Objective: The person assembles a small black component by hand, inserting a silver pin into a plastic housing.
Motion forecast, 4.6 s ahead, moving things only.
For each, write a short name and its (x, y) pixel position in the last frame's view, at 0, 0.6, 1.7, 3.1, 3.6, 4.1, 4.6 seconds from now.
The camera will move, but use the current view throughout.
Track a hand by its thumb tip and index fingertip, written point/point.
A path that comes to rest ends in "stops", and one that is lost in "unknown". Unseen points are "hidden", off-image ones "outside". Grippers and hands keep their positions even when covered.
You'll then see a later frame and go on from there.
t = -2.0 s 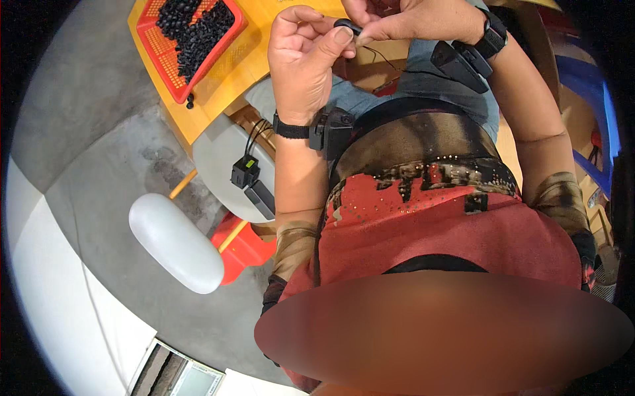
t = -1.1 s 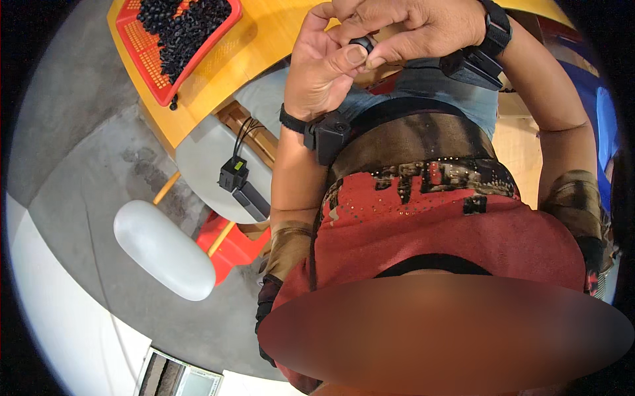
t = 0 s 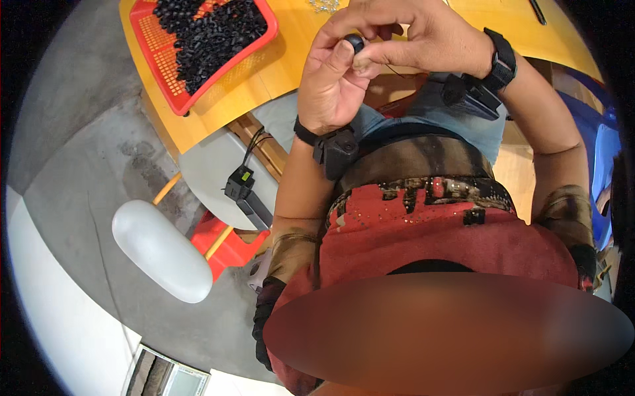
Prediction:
small round black plastic housing: (354, 43) hidden (328, 30) (373, 47) (369, 58) (354, 40) (352, 42)
left hand: (349, 48)/(353, 19) (323, 28)/(334, 16) (310, 30)/(329, 18) (352, 67)/(373, 30) (358, 77)/(363, 37) (313, 47)/(356, 22) (326, 47)/(346, 29)
right hand: (365, 60)/(344, 35) (334, 33)/(323, 22) (349, 40)/(331, 18) (337, 72)/(305, 38) (340, 70)/(315, 50) (359, 57)/(338, 20) (366, 59)/(352, 32)

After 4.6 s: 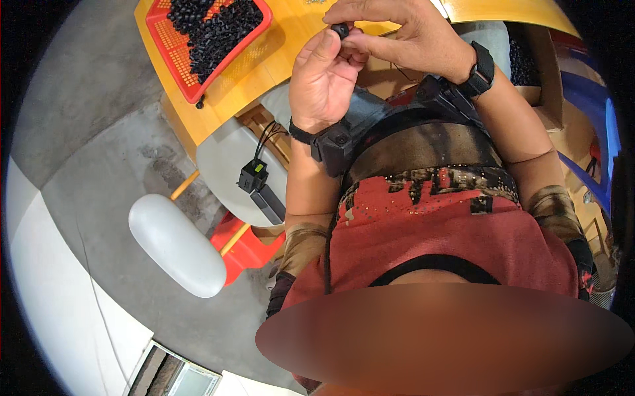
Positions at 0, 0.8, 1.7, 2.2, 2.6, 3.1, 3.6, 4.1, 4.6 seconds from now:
small round black plastic housing: (339, 31) (393, 29) hidden hidden hidden hidden hidden hidden hidden
small round black plastic housing: hidden hidden hidden hidden hidden hidden hidden (238, 60) (372, 33)
left hand: (316, 38)/(336, 21) (370, 29)/(390, 29) (355, 26)/(365, 19) (266, 44)/(277, 30) (193, 34)/(196, 33) (201, 34)/(201, 30) (217, 27)/(205, 25) (228, 69)/(238, 56) (352, 34)/(373, 34)
right hand: (353, 44)/(334, 20) (399, 41)/(392, 21) outside (383, 5)/outside (387, 16)/(388, 10) (395, 20)/(394, 13) (401, 15)/(399, 9) (395, 11)/(397, 4) (381, 42)/(363, 21)

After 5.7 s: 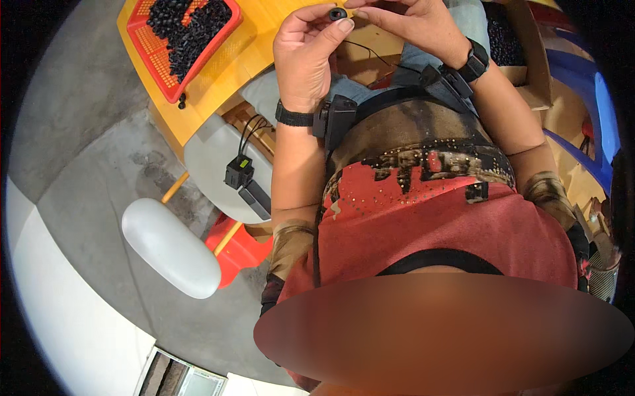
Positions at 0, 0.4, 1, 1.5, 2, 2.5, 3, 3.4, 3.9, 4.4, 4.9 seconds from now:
small round black plastic housing: (337, 14) (340, 15) (341, 18) (342, 17) (348, 14) (348, 16) (302, 9) outside (317, 2) stops
left hand: (335, 23)/(327, 8) (327, 21)/(335, 18) (315, 13)/(339, 11) (317, 9)/(344, 6) (321, 14)/(346, 8) (331, 19)/(345, 12) (286, 14)/(301, 9) outside (306, 8)/outside (301, 12)/(318, 0) (301, 9)/outside
right hand: (358, 16)/(351, 9) (344, 24)/(338, 7) (349, 22)/(339, 14) (356, 34)/(336, 5) (352, 27)/(330, 6) (366, 28)/(347, 8) outside outside outside outside outside

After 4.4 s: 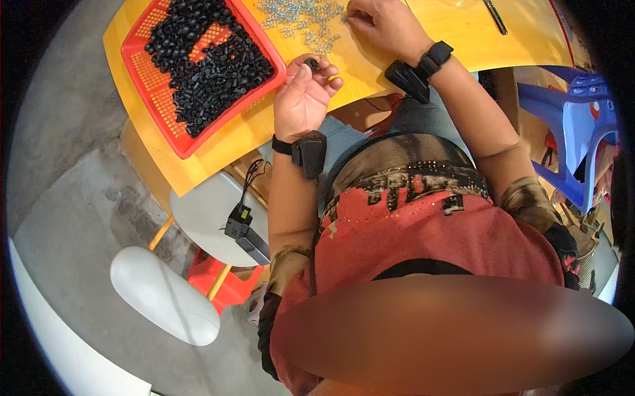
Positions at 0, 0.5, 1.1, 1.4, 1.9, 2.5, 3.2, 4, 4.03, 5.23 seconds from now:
small round black plastic housing: (311, 64) (310, 62) (304, 60) (304, 59) (303, 60) (298, 60) (297, 60) (298, 60) (298, 59) (323, 59)
small silver pin: hidden hidden hidden hidden (345, 35) hidden hidden hidden hidden (334, 62)
left hand: (299, 70)/(312, 58) (297, 67)/(312, 58) (292, 64)/(307, 57) (292, 64)/(306, 56) (293, 65)/(303, 54) (288, 65)/(298, 54) (280, 65)/(294, 55) (283, 66)/(296, 47) (284, 65)/(296, 46) (314, 65)/(319, 58)
right hand: (349, 21)/(356, 16) (353, 34)/(347, 20) (340, 57)/(322, 32) (347, 54)/(333, 31) (362, 35)/(359, 23) (346, 32)/(347, 27) (330, 41)/(330, 35) (328, 34)/(336, 30) (328, 34)/(336, 30) (337, 64)/(333, 56)

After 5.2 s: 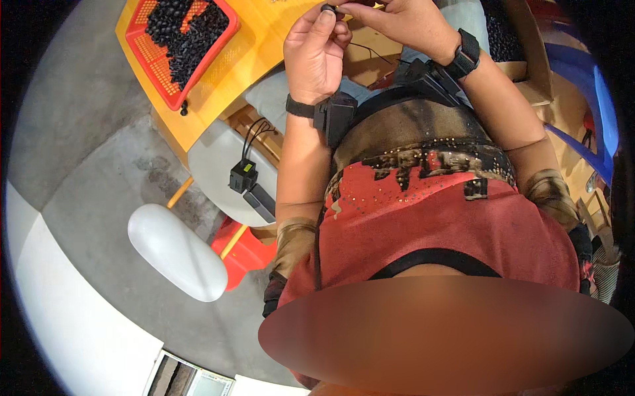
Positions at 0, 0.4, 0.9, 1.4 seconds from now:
small silver pin: (336, 9) (334, 3) outside outside
left hand: (318, 15)/(324, 7) (313, 13)/(319, 3) (315, 4)/outside (317, 1)/outside
right hand: (341, 11)/(336, 2) (333, 5)/outside (345, 7)/outside outside

